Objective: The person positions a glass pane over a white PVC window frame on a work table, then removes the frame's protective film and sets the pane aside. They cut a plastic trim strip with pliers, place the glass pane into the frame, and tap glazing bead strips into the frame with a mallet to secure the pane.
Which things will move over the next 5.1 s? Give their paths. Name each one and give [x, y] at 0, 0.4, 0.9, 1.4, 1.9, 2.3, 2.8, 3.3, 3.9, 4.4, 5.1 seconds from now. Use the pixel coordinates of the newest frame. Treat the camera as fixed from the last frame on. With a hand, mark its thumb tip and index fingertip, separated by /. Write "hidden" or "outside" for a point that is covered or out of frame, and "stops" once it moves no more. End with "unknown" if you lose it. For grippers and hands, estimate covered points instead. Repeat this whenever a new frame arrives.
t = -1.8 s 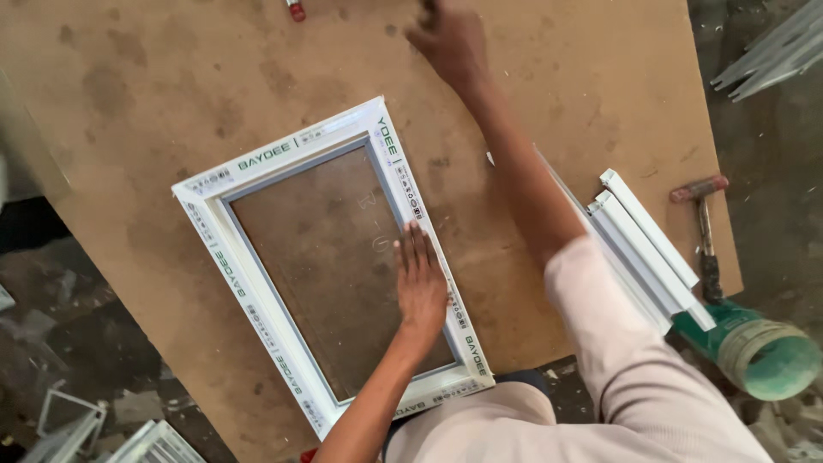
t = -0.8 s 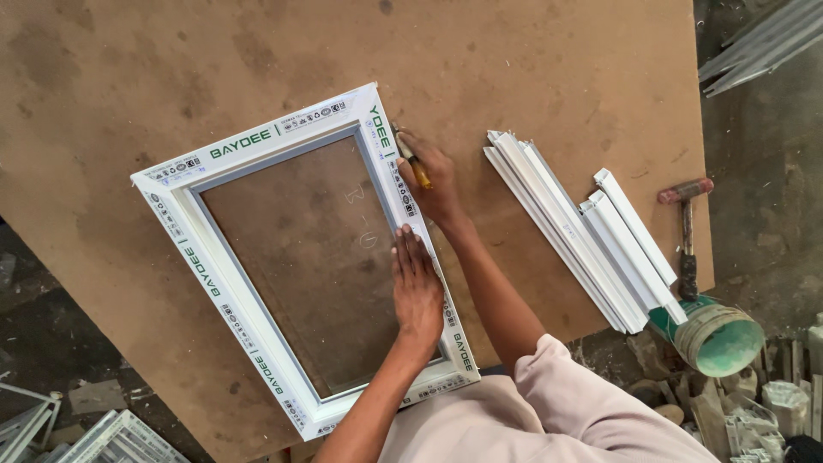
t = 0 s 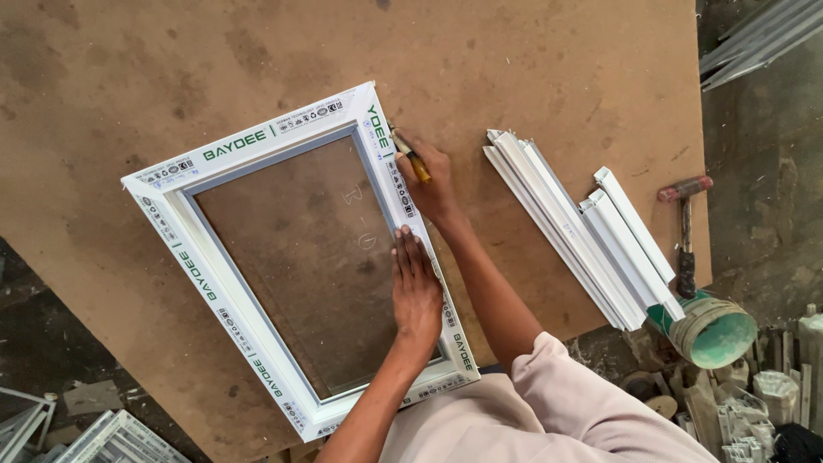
white PVC window frame: [302, 264] [302, 257] [292, 257] [294, 257] [300, 263] [299, 263] [306, 270] [317, 281] [261, 283] [240, 274] [233, 281]
clear glass pane: [309, 266] [309, 266] [309, 266] [309, 266] [309, 266] [309, 266] [309, 266] [309, 266] [309, 266] [349, 264] [370, 311]
yellow-handled glass cutter: [410, 154] [412, 152] [428, 224] [451, 297] [468, 343] [478, 365] [481, 374] [521, 345] [519, 290] [518, 236] [518, 236]
left hand: [423, 272]/[413, 237] [423, 268]/[414, 234] [428, 288]/[416, 238] [438, 303]/[413, 240] [444, 298]/[411, 235] [444, 299]/[413, 235] [447, 305]/[421, 240] [474, 373]/[445, 343] [347, 425]/[343, 407] [307, 442]/[304, 425] [293, 450]/[296, 435]
right hand: [397, 152]/[397, 129] [402, 150]/[400, 129] [426, 230]/[425, 207] [454, 308]/[452, 287] [474, 354]/[472, 334] [482, 374]/[481, 356] [489, 390]/[488, 372] [534, 384]/[528, 367] [516, 300]/[503, 276] [410, 361]/[429, 316] [423, 417]/[431, 399]

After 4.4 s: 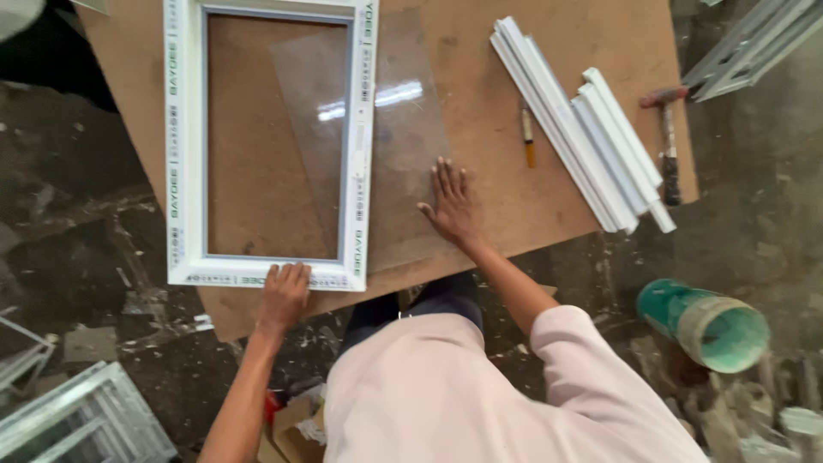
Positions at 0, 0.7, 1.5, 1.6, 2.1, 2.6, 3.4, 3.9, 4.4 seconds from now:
white PVC window frame: [274, 135] [267, 138] [238, 152] [239, 152] [270, 153] [302, 122] [305, 77] [311, 60] [311, 60]
clear glass pane: [366, 148] [379, 213] [409, 263] [411, 263] [417, 274] [416, 274] [389, 223] [387, 218] [406, 220]
left hand: [307, 284]/[307, 263] [292, 289]/[299, 269] [271, 289]/[265, 259] [306, 259]/[279, 231] [345, 233]/[317, 223] [355, 215]/[333, 201] [329, 154]/[309, 139] [387, 205]/[374, 174] [405, 185]/[386, 153]
right hand: [412, 202]/[433, 160] [418, 291]/[427, 283] [434, 348]/[430, 346] [438, 339]/[431, 332] [450, 323]/[442, 312] [439, 335]/[432, 320] [398, 273]/[386, 278] [438, 255]/[435, 248] outside

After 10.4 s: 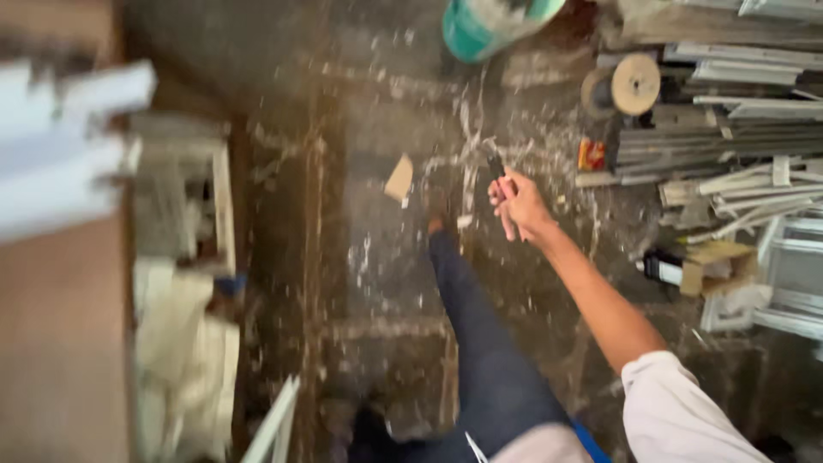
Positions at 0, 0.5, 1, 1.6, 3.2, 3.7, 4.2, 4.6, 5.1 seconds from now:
red-handled pliers: [503, 183] [562, 8] [562, 146] [443, 217] outside outside stops
green plastic bucket: [495, 22] [495, 22] [472, 58] [372, 244] [263, 458] stops
left hand: [201, 378]/[180, 374] outside [468, 43]/[448, 50] [366, 283]/[353, 288] unknown
right hand: [497, 182]/[488, 165] [554, 11]/outside [560, 152]/[549, 127] [452, 238]/[420, 204] outside outside outside stops

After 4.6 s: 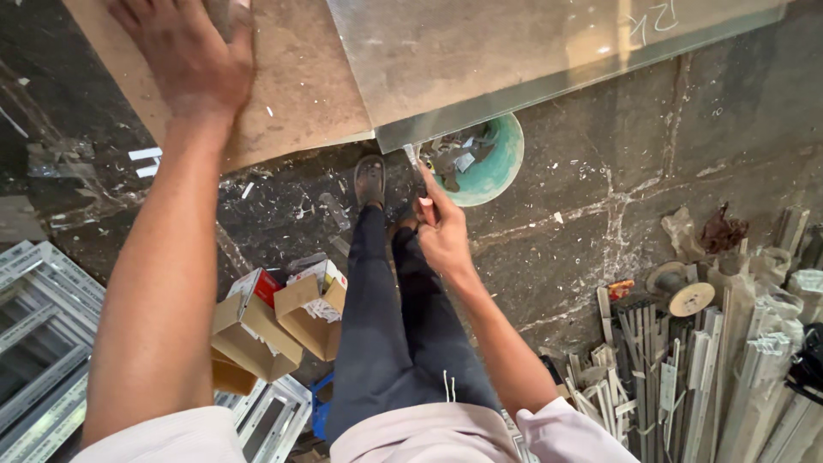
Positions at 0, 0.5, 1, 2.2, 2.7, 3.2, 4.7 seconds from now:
red-handled pliers: [420, 181] [419, 178] [457, 219] [427, 182] [425, 180] [452, 217] [441, 175]
left hand: [241, 11]/outside [237, 11]/outside [218, 22]/outside stops
right hand: [424, 213]/[422, 163] [421, 212]/[418, 163] [454, 245]/[453, 197] [431, 218]/[429, 164] [432, 210]/[428, 160] [447, 242]/[444, 195] [439, 202]/[443, 155]

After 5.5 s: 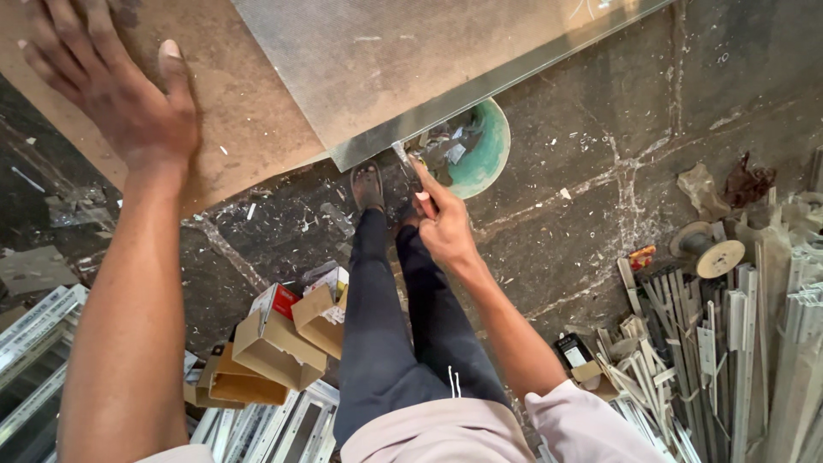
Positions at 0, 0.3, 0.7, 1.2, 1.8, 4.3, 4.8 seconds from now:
red-handled pliers: [414, 179] [413, 180] [411, 181] [409, 179] [410, 179] [448, 182] [452, 157]
left hand: [172, 61]/outside [166, 61]/outside [167, 71]/[90, 3] [166, 71]/[91, 5] [165, 74]/[90, 10] [69, 64]/[81, 65] [90, 73]/[19, 32]
right hand: [429, 220]/[412, 159] [428, 218]/[412, 158] [424, 209]/[410, 159] [425, 209]/[410, 159] [428, 213]/[410, 158] [443, 183]/[452, 164] [447, 141]/[454, 134]

